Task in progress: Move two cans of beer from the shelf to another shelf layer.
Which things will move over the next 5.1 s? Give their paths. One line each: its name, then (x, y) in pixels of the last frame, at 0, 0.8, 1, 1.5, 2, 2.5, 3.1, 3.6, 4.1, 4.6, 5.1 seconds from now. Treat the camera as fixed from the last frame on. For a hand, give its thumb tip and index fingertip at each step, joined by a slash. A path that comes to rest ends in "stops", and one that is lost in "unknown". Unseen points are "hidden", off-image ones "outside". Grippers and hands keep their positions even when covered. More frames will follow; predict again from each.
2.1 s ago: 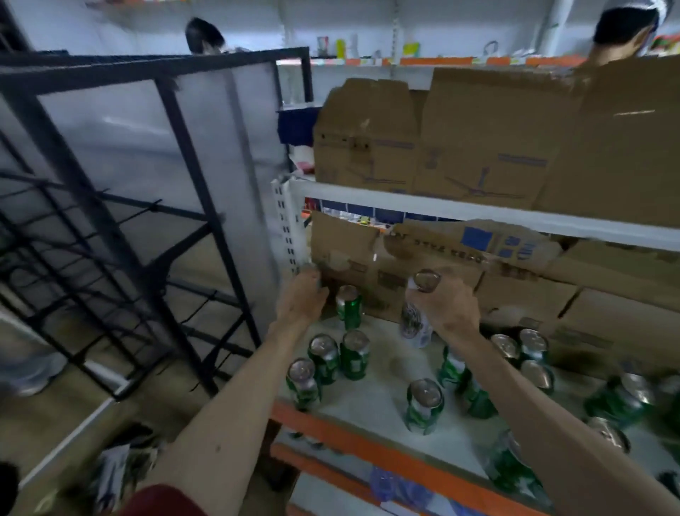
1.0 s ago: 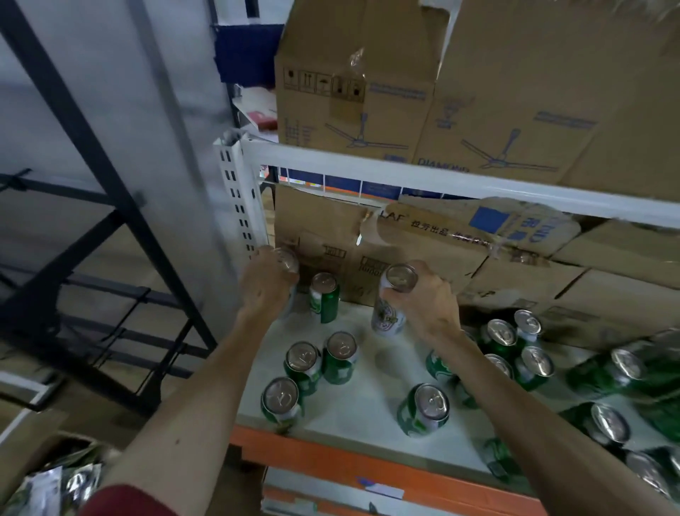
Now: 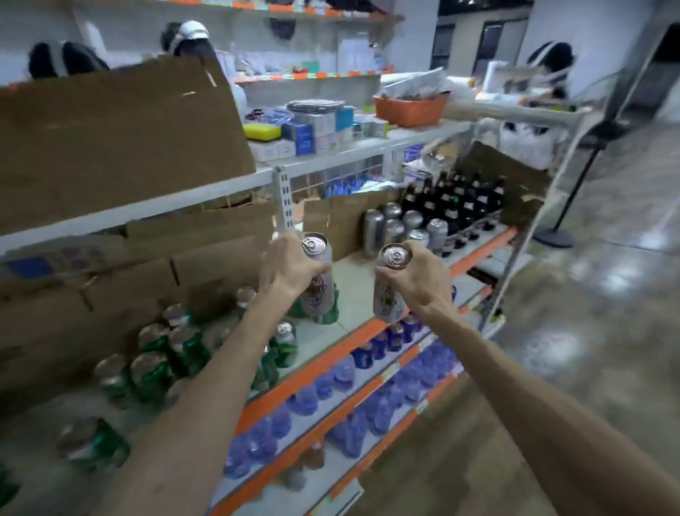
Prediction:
tall white beer can: (317, 277) (374, 249) (351, 242) (338, 241) (331, 244) (329, 254) (330, 256) (330, 259) (332, 262) (340, 261) (364, 255)
tall white beer can: (391, 283) (419, 248) (394, 235) (365, 224) (356, 230) (353, 245) (351, 245) (347, 247) (347, 247) (348, 245) (344, 237)
left hand: (335, 263)/(309, 244) (393, 231)/(374, 224) (371, 222)/(351, 215) (358, 217)/(341, 215) (349, 220)/(337, 219) (346, 233)/(329, 228) (345, 237)/(330, 229) (345, 240)/(333, 232) (348, 243)/(335, 235) (358, 243)/(342, 234) (382, 237)/(369, 228)
right hand: (377, 267)/(396, 251) (417, 229)/(425, 223) (395, 217)/(400, 210) (369, 202)/(369, 199) (360, 211)/(358, 205) (355, 226)/(354, 217) (361, 225)/(355, 219) (357, 226)/(345, 218) (353, 226)/(348, 220) (354, 220)/(348, 210) (383, 200)/(386, 195)

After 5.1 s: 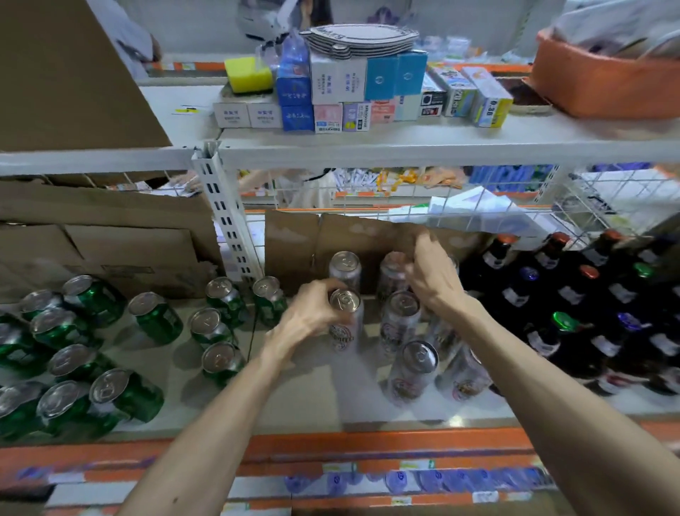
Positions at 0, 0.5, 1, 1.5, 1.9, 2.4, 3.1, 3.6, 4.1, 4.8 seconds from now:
left hand: (352, 321)/(350, 291) (353, 323)/(355, 288) (354, 321)/(350, 300) (360, 323)/(351, 304) (373, 315)/(345, 289) (250, 312)/(244, 298) outside outside outside (10, 430)/(13, 377)
right hand: (399, 256)/(414, 247) (395, 263)/(412, 258) (390, 265)/(408, 259) (403, 267)/(419, 258) (405, 261)/(415, 251) (320, 285)/(326, 282) outside outside (7, 338)/(34, 317) (39, 424)/(75, 383)

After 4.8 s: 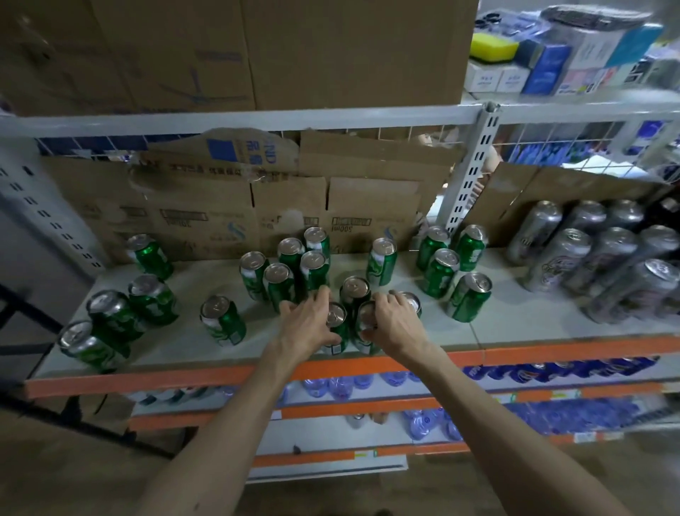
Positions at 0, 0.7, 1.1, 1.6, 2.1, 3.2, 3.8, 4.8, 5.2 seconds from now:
green beer can: (432, 247) (432, 247) (432, 247) (432, 247) (438, 244) (462, 248) (471, 244) stops
green beer can: (471, 247) (471, 247) (471, 247) (471, 247) (470, 247) (491, 249) (490, 245) (497, 246) (499, 244)
left hand: (340, 338)/(329, 298) (346, 332)/(335, 304) (369, 297)/(348, 272) (469, 242)/(452, 223) (458, 237)/(444, 222) (477, 242)/(469, 231) (486, 240)/(477, 230) (473, 240)/(475, 221) (473, 239)/(471, 223)
right hand: (363, 333)/(376, 303) (369, 318)/(378, 302) (373, 301)/(389, 280) (510, 237)/(525, 233) (485, 234)/(489, 223) (497, 245)/(507, 231) (496, 242)/(506, 229) (505, 241)/(507, 227) (508, 239)/(508, 227)

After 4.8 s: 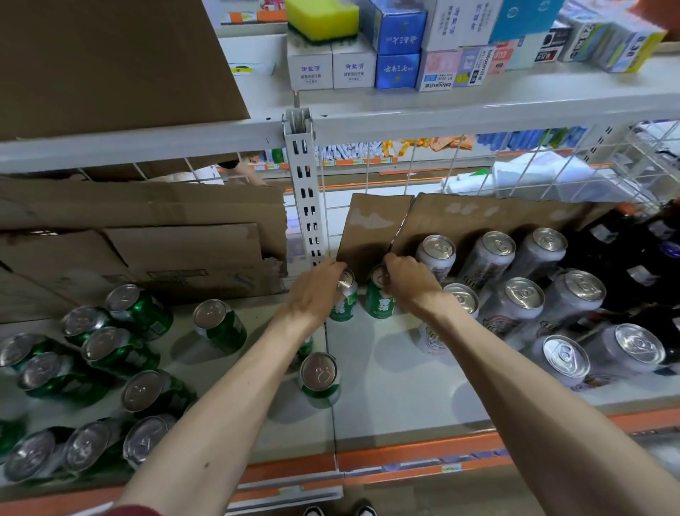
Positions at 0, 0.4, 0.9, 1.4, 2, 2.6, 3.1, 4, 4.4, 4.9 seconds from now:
green beer can: (304, 349) (304, 349) (304, 349) (304, 349) (292, 349) (340, 306) (343, 329) (343, 340) stops
green beer can: (320, 379) (320, 379) (320, 379) (320, 379) (319, 381) (394, 301) (390, 325) (389, 337) stops
left hand: (339, 293)/(346, 264) (339, 292)/(341, 267) (342, 298)/(343, 257) (298, 336)/(293, 308) (294, 358)/(297, 329) (344, 313)/(339, 271) (339, 332)/(347, 302) (354, 343)/(355, 310) (349, 332)/(350, 315) (349, 337)/(349, 315)
right hand: (384, 291)/(390, 269) (387, 290)/(390, 270) (389, 286)/(384, 263) (329, 320)/(343, 295) (317, 402)/(326, 365) (395, 308)/(418, 283) (385, 331)/(405, 315) (394, 323)/(390, 317) (399, 332)/(392, 319) (396, 329)/(392, 318)

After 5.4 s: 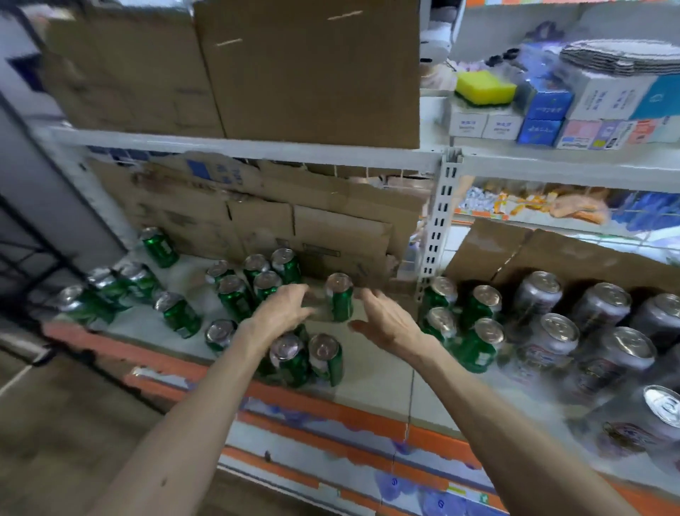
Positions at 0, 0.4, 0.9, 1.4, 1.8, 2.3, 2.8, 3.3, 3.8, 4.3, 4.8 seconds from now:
green beer can: (288, 323) (288, 323) (290, 323) (381, 292) (446, 345) (439, 381) (432, 385) stops
green beer can: (326, 360) (315, 363) (321, 360) (427, 304) (504, 354) (491, 398) stops
left hand: (314, 312)/(309, 298) (279, 328)/(267, 311) (289, 322)/(286, 318) (394, 282)/(377, 277) (460, 336)/(441, 323) (456, 384)/(449, 359) (443, 386)/(446, 347) (432, 376)/(430, 365) (436, 385)/(437, 365) (433, 388)/(440, 366) (432, 391)/(437, 362)
right hand: (352, 323)/(360, 297) (316, 351)/(320, 334) (325, 366)/(331, 342) (423, 306)/(437, 288) (499, 351)/(521, 340) (487, 399)/(500, 379) (477, 403)/(500, 377) (494, 393)/(498, 388) (502, 395)/(493, 378) (502, 408)/(491, 375) (504, 411)/(489, 372)

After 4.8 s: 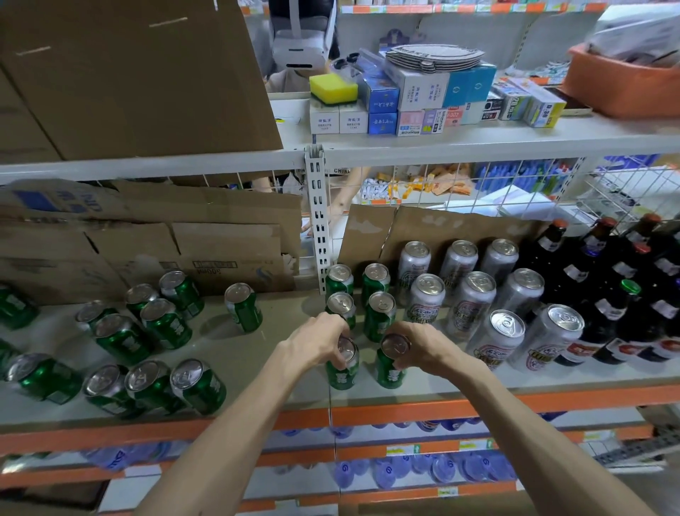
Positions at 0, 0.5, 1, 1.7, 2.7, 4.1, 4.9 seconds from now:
green beer can: (154, 387) (154, 387) (154, 387) (156, 386) (224, 358) (272, 291) (272, 292)
green beer can: (198, 386) (198, 386) (198, 386) (166, 394) (242, 354) (291, 282) (289, 283)
left hand: (341, 369)/(343, 342) (343, 369)/(346, 337) (301, 311)/(299, 297) (138, 408)/(145, 364) (216, 370)/(224, 339) (276, 292)/(271, 279) (270, 294)/(274, 273)
right hand: (401, 366)/(386, 337) (401, 365)/(386, 333) (386, 302)/(393, 295) (181, 399)/(193, 359) (249, 357)/(270, 337) (294, 286)/(306, 272) (299, 287)/(299, 273)

